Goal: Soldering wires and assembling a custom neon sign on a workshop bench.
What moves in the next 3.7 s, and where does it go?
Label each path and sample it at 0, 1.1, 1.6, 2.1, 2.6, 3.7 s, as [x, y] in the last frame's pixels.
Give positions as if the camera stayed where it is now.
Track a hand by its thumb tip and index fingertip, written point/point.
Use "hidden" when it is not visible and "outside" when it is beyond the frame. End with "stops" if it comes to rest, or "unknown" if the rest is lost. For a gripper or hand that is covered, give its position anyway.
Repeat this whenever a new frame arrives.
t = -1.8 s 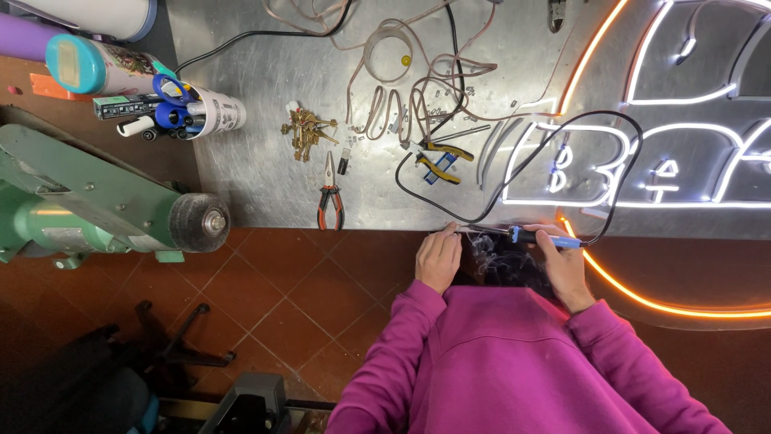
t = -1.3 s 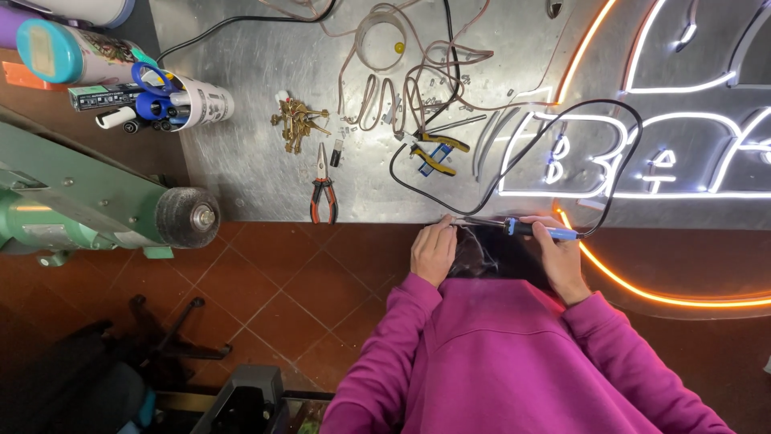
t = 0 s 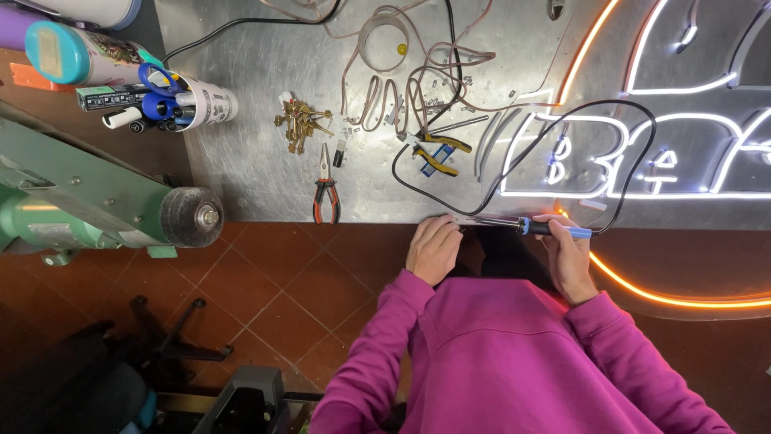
left hand: [463, 230]/[459, 236] [456, 229]/[454, 232] [446, 216]/[445, 220] [444, 218]/[445, 222] [445, 222]/[444, 225] [450, 223]/[449, 228]

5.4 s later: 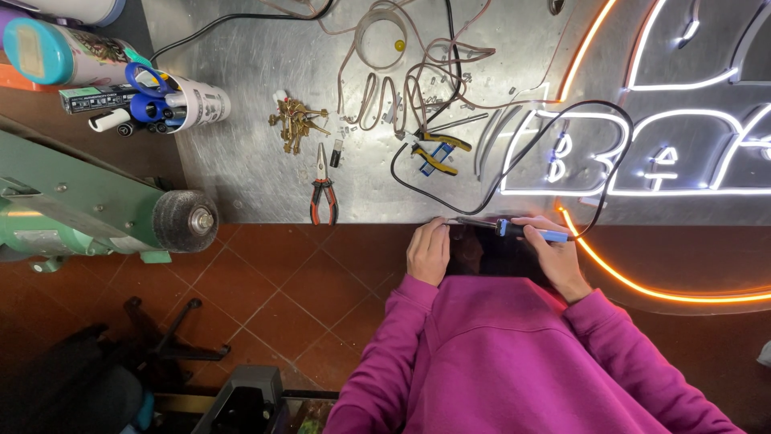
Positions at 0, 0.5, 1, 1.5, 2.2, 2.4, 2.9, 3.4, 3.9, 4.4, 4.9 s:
blue and black soldering iron: [513, 229] [514, 228] [515, 228] [515, 228] [513, 229] [513, 230] [554, 216] [632, 210] [722, 191] outside outside
left hand: [447, 224]/[447, 228] [448, 224]/[447, 225] [449, 223]/[447, 226] [449, 224]/[448, 226] [449, 224]/[447, 226] [448, 225]/[447, 228] [387, 188]/[387, 188] [391, 191]/[392, 181] [435, 219]/[442, 210] [519, 151]/[526, 141] outside
right hand: [525, 228]/[514, 222] [525, 227]/[514, 220] [526, 227]/[515, 220] [527, 227]/[516, 221] [525, 228]/[514, 222] [526, 228]/[515, 222] [576, 212]/[563, 206] [666, 210]/[643, 202] outside/[743, 186] outside outside

